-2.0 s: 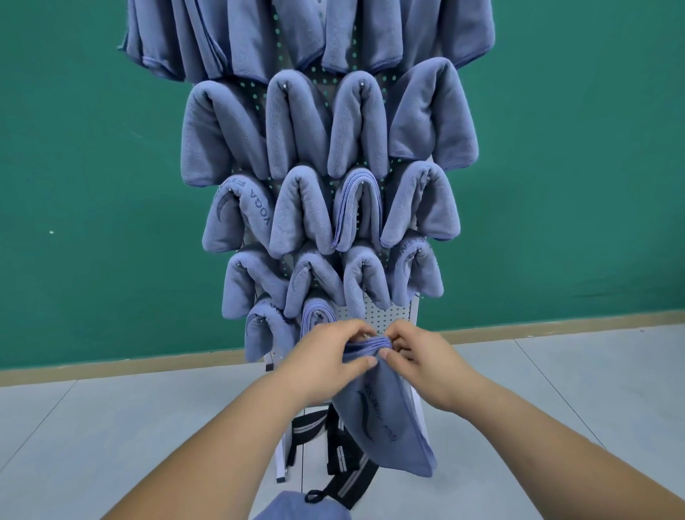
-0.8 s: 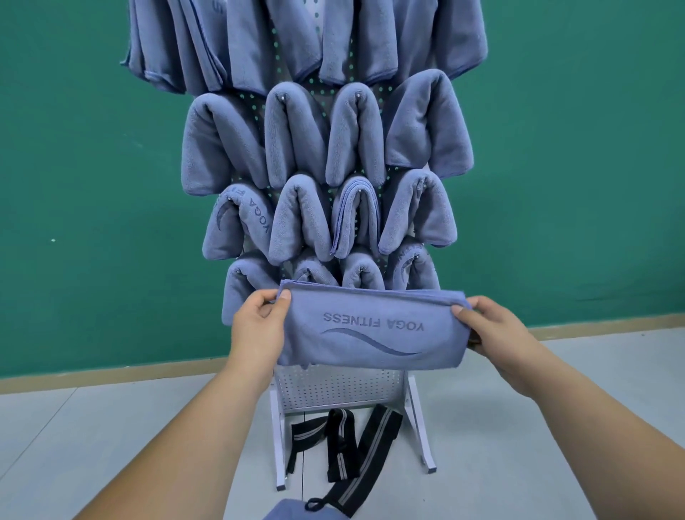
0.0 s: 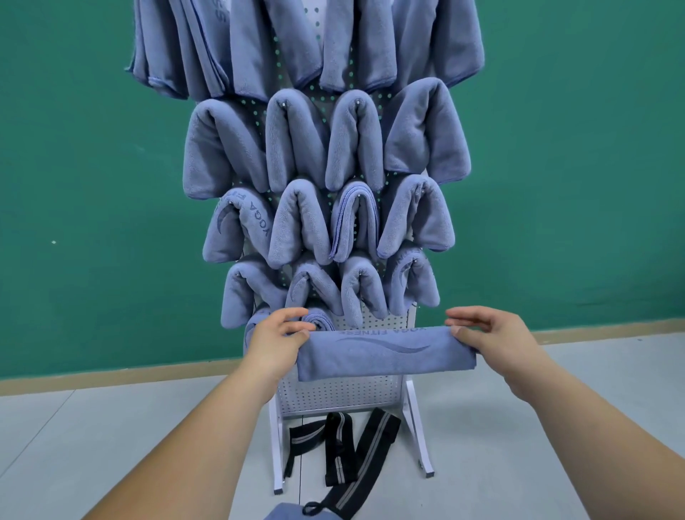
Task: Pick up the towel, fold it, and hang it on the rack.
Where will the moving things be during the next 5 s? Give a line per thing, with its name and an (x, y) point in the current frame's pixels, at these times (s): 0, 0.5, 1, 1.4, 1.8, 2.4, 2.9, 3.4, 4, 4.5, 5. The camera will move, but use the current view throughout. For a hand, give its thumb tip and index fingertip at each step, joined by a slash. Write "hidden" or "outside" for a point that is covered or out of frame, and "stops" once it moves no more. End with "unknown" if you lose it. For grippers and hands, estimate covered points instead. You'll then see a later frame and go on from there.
blue yoga fitness towel: (386, 353) (391, 348) (389, 355) (390, 378) (379, 368) (390, 355) (381, 342) (367, 334) (387, 309) (371, 314) (372, 324)
left hand: (306, 332)/(308, 313) (321, 340)/(322, 337) (311, 343)/(312, 333) (341, 355)/(331, 353) (391, 338)/(370, 348) (369, 356)/(361, 343) (385, 365)/(379, 339) (361, 349)/(358, 339) (383, 323)/(374, 293) (354, 317)/(353, 302) (367, 350)/(357, 310)
right hand: (453, 332)/(449, 316) (459, 342)/(452, 338) (453, 357)/(453, 343) (439, 356)/(452, 359) (396, 367)/(377, 354) (405, 335)/(405, 337) (379, 342)/(386, 322) (377, 336)/(370, 317) (397, 301)/(393, 299) (382, 306)/(384, 316) (377, 340)/(383, 308)

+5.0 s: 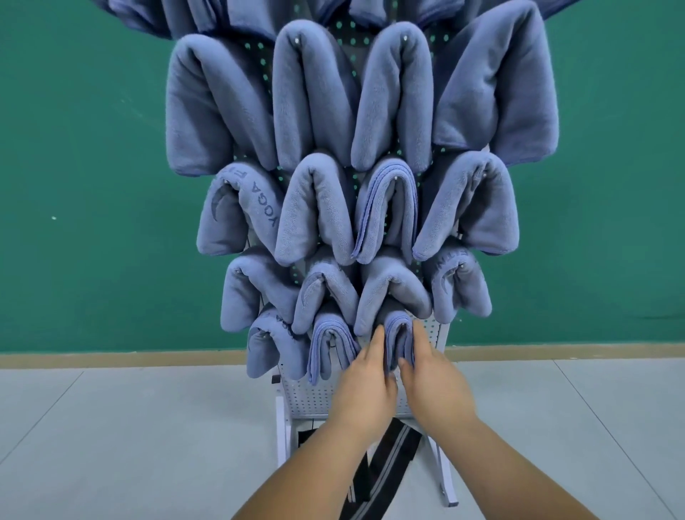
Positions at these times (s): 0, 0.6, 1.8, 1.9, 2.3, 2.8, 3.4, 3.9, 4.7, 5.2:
blue yoga fitness towel: outside outside outside outside outside outside outside outside (396, 440) outside
left hand: (391, 370)/(381, 320) outside/(341, 458) outside outside outside (357, 367)/(340, 352) (401, 396)/(392, 379) (401, 374)/(401, 377) (301, 307)/(305, 314) (419, 394)/(417, 373)
right hand: (404, 357)/(413, 318) (393, 506)/(388, 441) outside outside outside (434, 364)/(427, 362) (409, 388)/(412, 405) (427, 395)/(439, 404) (498, 378)/(481, 376) (429, 384)/(425, 378)

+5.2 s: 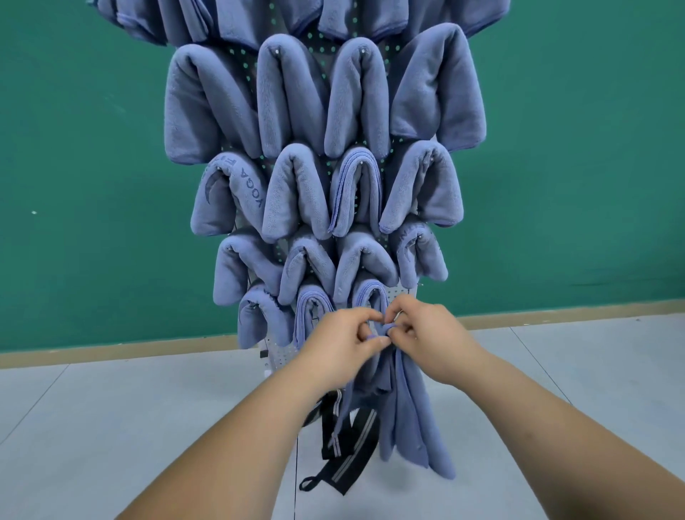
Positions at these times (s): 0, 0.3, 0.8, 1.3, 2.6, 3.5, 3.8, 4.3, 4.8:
blue yoga fitness towel: (396, 397) (371, 409) (374, 340) (377, 372) (390, 394) (366, 364) (372, 348) (380, 366) (381, 357)
left hand: (387, 339)/(386, 324) (381, 328)/(383, 333) (316, 290)/(321, 293) (312, 305)/(309, 304) (377, 325)/(377, 311) (302, 297)/(300, 297) (308, 303)/(308, 301) (298, 303)/(298, 304) (294, 298)/(296, 299)
right hand: (395, 330)/(392, 325) (402, 331)/(398, 330) (442, 318)/(433, 319) (441, 309)/(433, 308) (388, 332)/(398, 333) (446, 330)/(448, 329) (459, 322)/(464, 325) (458, 303)/(460, 297) (459, 307)/(467, 306)

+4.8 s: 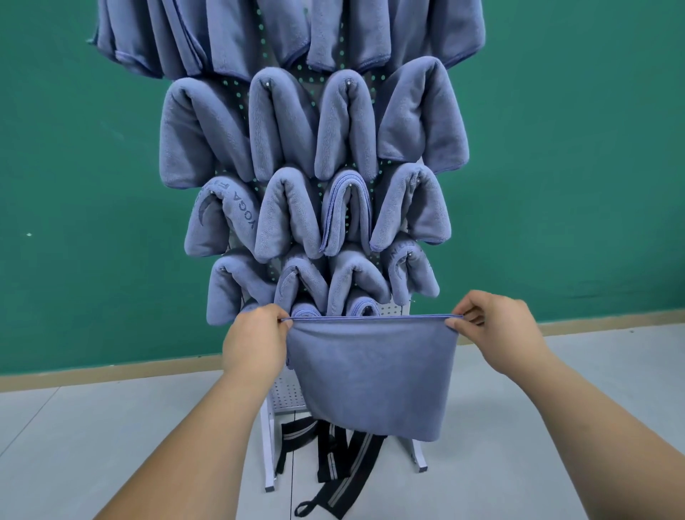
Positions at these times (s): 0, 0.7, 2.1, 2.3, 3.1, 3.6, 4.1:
blue yoga fitness towel: (374, 375) (386, 385) (392, 413) (385, 409) (376, 393) (385, 410) (367, 390)
left hand: (286, 317)/(289, 318) (302, 314)/(303, 320) (371, 351)/(383, 349) (350, 352)/(359, 341) (346, 346)/(340, 344) (367, 359)/(363, 332) (349, 307)/(354, 299)
right hand: (450, 323)/(457, 323) (455, 312)/(457, 318) (377, 356)/(380, 349) (387, 351)/(383, 348) (415, 352)/(415, 352) (383, 353)/(388, 353) (397, 410)/(397, 395)

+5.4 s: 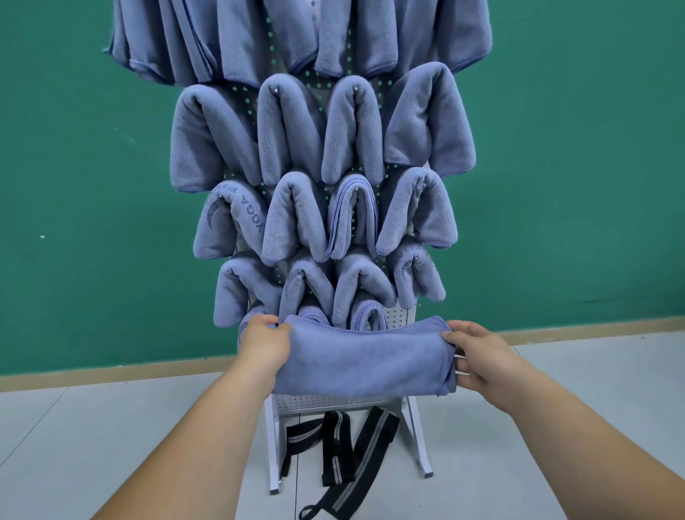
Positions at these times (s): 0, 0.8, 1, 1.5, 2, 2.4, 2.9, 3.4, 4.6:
blue yoga fitness towel: (366, 359) (377, 351) (378, 349) (387, 340) (383, 365) (383, 349) (375, 351) (375, 358) (427, 355)
left hand: (284, 330)/(281, 333) (303, 325)/(291, 307) (292, 322)/(298, 303) (315, 323)/(313, 330) (317, 351)/(311, 336) (375, 348)/(373, 310) (366, 329)/(369, 331) (368, 334)/(366, 341) (427, 362)/(419, 343)
right hand: (444, 335)/(441, 329) (444, 346)/(441, 328) (452, 354)/(443, 336) (462, 329)/(458, 330) (458, 365)/(458, 350) (399, 342)/(400, 313) (382, 360)/(379, 320) (392, 342)/(397, 343) (429, 348)/(424, 343)

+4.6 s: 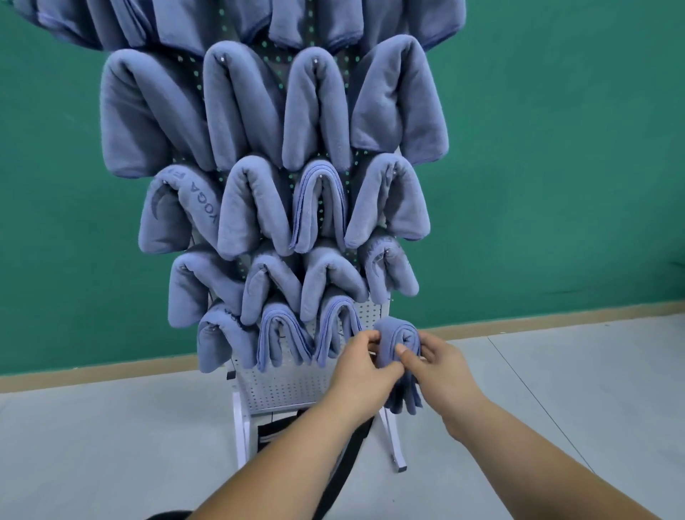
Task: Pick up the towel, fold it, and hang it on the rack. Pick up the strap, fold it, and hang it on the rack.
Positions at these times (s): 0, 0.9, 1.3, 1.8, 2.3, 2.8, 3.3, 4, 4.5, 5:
blue yoga fitness towel: (398, 352) (396, 307) (385, 307) (382, 315) stops
black strap with gray stripes: (348, 463) (348, 463) (348, 463) (348, 463) (348, 463) (348, 463) (348, 463) (339, 472) (327, 445) (321, 387)
left hand: (398, 361)/(390, 340) (379, 309)/(375, 289) (373, 307)/(372, 296) (383, 335)/(374, 322) (342, 439)/(329, 398) outside/(277, 486) outside/(274, 511) (315, 495)/(317, 480) (303, 388)/(302, 386) (293, 355)/(292, 353)
right hand: (400, 345)/(395, 340) (411, 300)/(404, 296) (402, 304)/(395, 303) (389, 332)/(391, 327) (376, 412)/(383, 374) (334, 511)/(333, 474) outside/(315, 493) (325, 492)/(322, 483) (332, 431)/(352, 432) (315, 392)/(316, 380)

